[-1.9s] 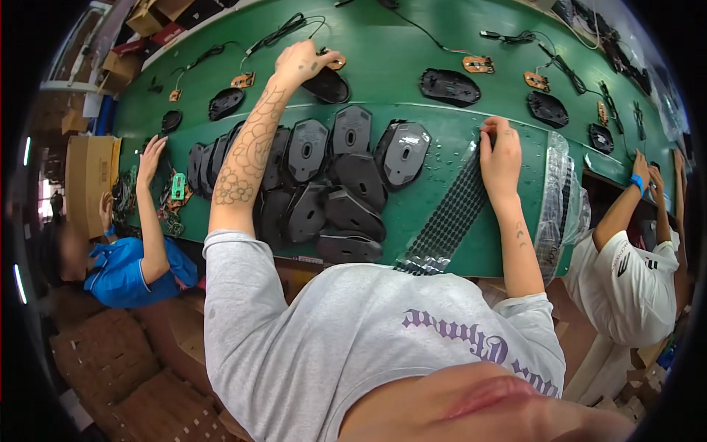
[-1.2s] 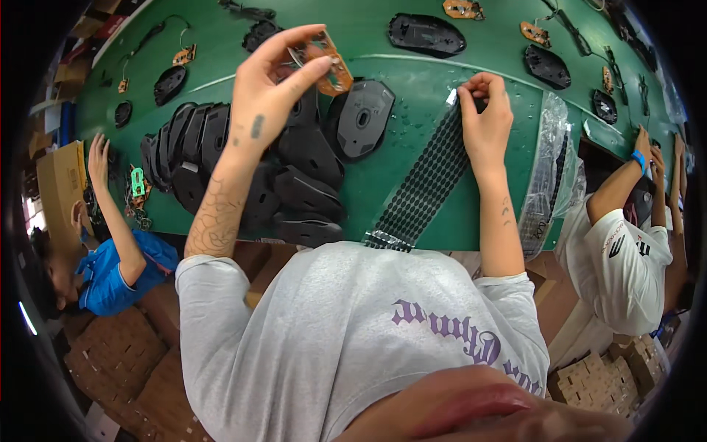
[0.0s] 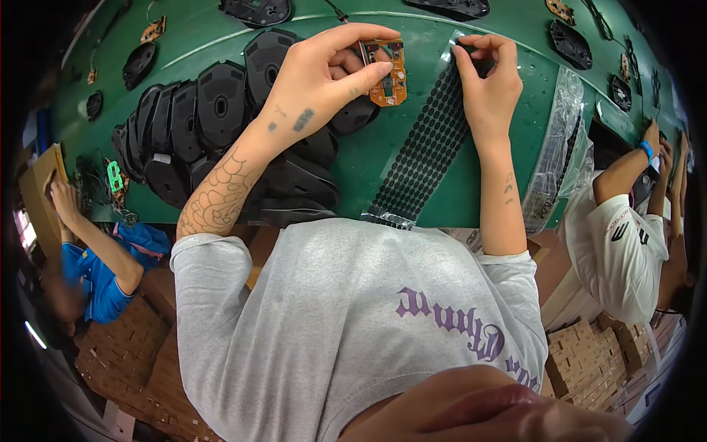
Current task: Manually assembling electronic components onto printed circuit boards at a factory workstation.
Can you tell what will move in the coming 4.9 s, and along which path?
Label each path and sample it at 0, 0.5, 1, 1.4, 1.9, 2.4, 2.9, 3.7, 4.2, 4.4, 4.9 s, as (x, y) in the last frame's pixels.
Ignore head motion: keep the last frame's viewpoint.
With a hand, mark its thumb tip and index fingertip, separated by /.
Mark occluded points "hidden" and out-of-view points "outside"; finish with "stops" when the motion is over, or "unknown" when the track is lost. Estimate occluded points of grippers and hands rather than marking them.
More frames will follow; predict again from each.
orange mouse circuit board with cable: (386, 72) (386, 75) (388, 81) (389, 82) (390, 82) (388, 82) (388, 82) (493, 36) stops
left hand: (382, 76)/(393, 43) (380, 78)/(393, 46) (382, 84)/(398, 51) (382, 87)/(398, 54) (383, 88)/(399, 55) (379, 89)/(398, 56) (378, 92)/(400, 59) (425, 50)/(434, 43) (442, 42)/(445, 36) (441, 43)/(445, 37) (434, 43)/(442, 35)
right hand: (460, 53)/(476, 44) (445, 72)/(471, 62) (420, 79)/(454, 62) (419, 78)/(456, 64) (416, 78)/(451, 65) (414, 79)/(447, 69) (413, 80)/(445, 70) (516, 52)/(527, 67) (514, 50)/(524, 61) (512, 52)/(522, 62) (514, 45)/(524, 56)

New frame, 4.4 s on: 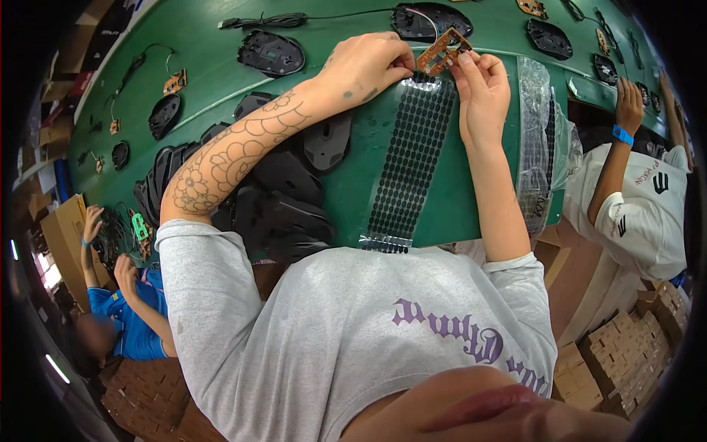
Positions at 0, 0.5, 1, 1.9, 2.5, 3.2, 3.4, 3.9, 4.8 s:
orange mouse circuit board with cable: (442, 53) (445, 53) (422, 71) (417, 75) (421, 75) (426, 72) (426, 76) (376, 42) (280, 1)
left hand: (402, 71)/(405, 65) (396, 72)/(401, 63) (395, 64)/(394, 57) (390, 60)/(381, 56) (398, 65)/(392, 63) (413, 66)/(415, 66) (413, 61)/(414, 62) unknown
right hand: (465, 59)/(479, 66) (468, 51)/(479, 60) (445, 69)/(463, 71) (440, 72)/(463, 73) (445, 71)/(469, 78) (449, 69)/(474, 81) (450, 71)/(472, 81) (447, 66)/(447, 59) (424, 79)/(429, 67)

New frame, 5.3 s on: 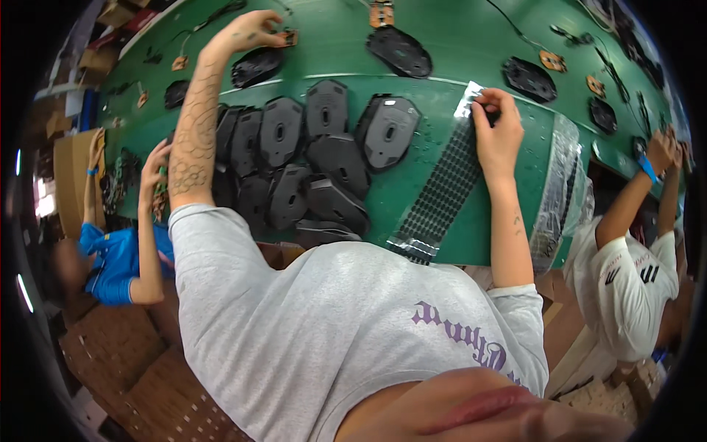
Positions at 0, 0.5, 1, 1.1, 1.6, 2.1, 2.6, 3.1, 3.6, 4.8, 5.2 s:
orange mouse circuit board with cable: (287, 38) (289, 25) (409, 71) (424, 90) (441, 100) (451, 106) (452, 106) (453, 108) (454, 107) (505, 93) (508, 96)
left hand: (281, 34)/(279, 23) (304, 26)/(297, 27) (400, 59)/(399, 60) (418, 81)/(415, 74) (432, 101)/(432, 83) (439, 107)/(443, 85) (439, 108)/(446, 87) (443, 110)/(451, 88) (444, 111)/(454, 89) (474, 100)/(469, 95) (477, 103)/(473, 94)
right hand: (474, 110)/(481, 97) (476, 107)/(482, 100) (474, 109)/(481, 101) (473, 109)/(482, 101) (479, 110)/(503, 108) (470, 112)/(498, 113) (472, 111)/(500, 115) (472, 112)/(500, 117) (474, 112)/(498, 117) (522, 102)/(532, 116) (524, 104)/(533, 117)

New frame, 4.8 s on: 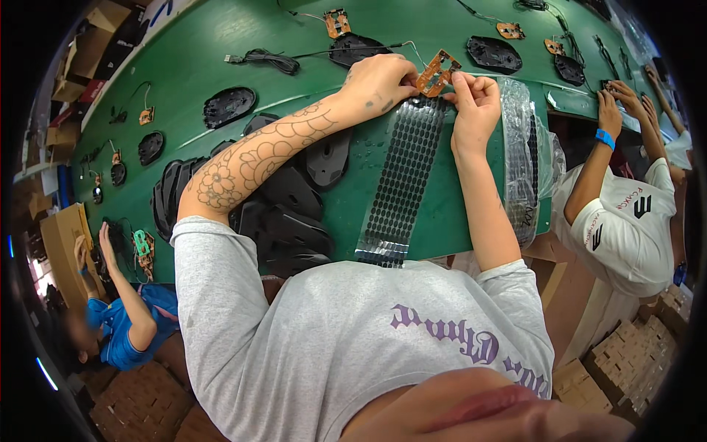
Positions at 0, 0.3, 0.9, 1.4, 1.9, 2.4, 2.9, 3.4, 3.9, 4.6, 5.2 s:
orange mouse circuit board with cable: (437, 74) (442, 77) (430, 80) (425, 81) (426, 83) (400, 55) (310, 41) (262, 42) stops
orange mouse circuit board with cable: (146, 116) (146, 116) (146, 116) (146, 116) (146, 116) (146, 116) (146, 116) (146, 116) (146, 116) (153, 106) (150, 94)
left hand: (411, 90)/(405, 87) (414, 92)/(409, 85) (404, 65)/(408, 61) (406, 65)/(401, 62) (406, 66)/(398, 66) (392, 39)/(381, 38) outside (253, 29)/(252, 24) (213, 32)/(207, 27) (159, 109)/(149, 108) (143, 111)/(147, 103)
right hand: (457, 78)/(473, 89) (461, 79)/(475, 90) (450, 81)/(467, 91) (446, 81)/(463, 94) (447, 81)/(464, 95) (449, 76)/(457, 75) (424, 96)/(430, 83) (422, 96)/(426, 88) (418, 95)/(421, 89) (415, 96)/(417, 89) (404, 101)/(400, 89)

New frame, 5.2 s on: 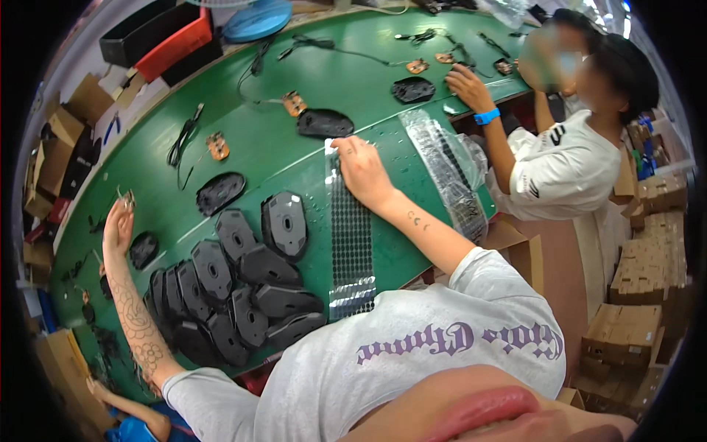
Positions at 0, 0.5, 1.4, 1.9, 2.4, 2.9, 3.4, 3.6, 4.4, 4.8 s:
orange mouse circuit board with cable: (127, 202) (118, 204) (269, 206) (306, 210) (308, 212) (307, 210) (307, 212) (306, 215) (360, 121) (365, 119)
left hand: (119, 222)/(120, 216) (116, 221)/(123, 203) (265, 223)/(253, 208) (304, 227)/(290, 212) (308, 230)/(294, 214) (309, 231)/(296, 212) (307, 236)/(298, 217) (306, 237)/(300, 217) (346, 154)/(344, 150) (344, 154)/(342, 153)
right hand: (340, 163)/(333, 154) (347, 165)/(342, 159) (344, 167)/(356, 150) (327, 196)/(344, 176) (324, 200)/(340, 180) (321, 199)/(337, 182) (319, 204)/(328, 183) (318, 203)/(319, 185) (373, 124)/(368, 124) (372, 127)/(367, 124)

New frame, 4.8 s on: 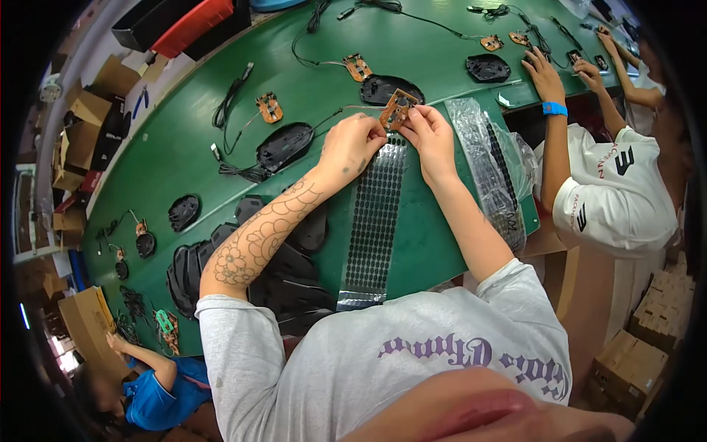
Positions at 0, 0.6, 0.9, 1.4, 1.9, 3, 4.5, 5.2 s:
orange mouse circuit board with cable: (399, 110) (400, 114) (393, 119) (391, 120) (393, 119) (394, 120) (200, 147) (179, 184)
left hand: (379, 142)/(376, 140) (377, 137)/(378, 132) (369, 118)/(369, 111) (371, 115)/(366, 113) (372, 112)/(361, 114) (379, 110)/(374, 108) (197, 132)/(194, 136) (219, 345)/(191, 339)
right hand: (412, 113)/(407, 110) (413, 112)/(407, 111) (406, 116)/(401, 114) (406, 116)/(401, 114) (404, 116)/(399, 113) (407, 115)/(400, 111) (407, 120)/(399, 110) (335, 232)/(310, 171)

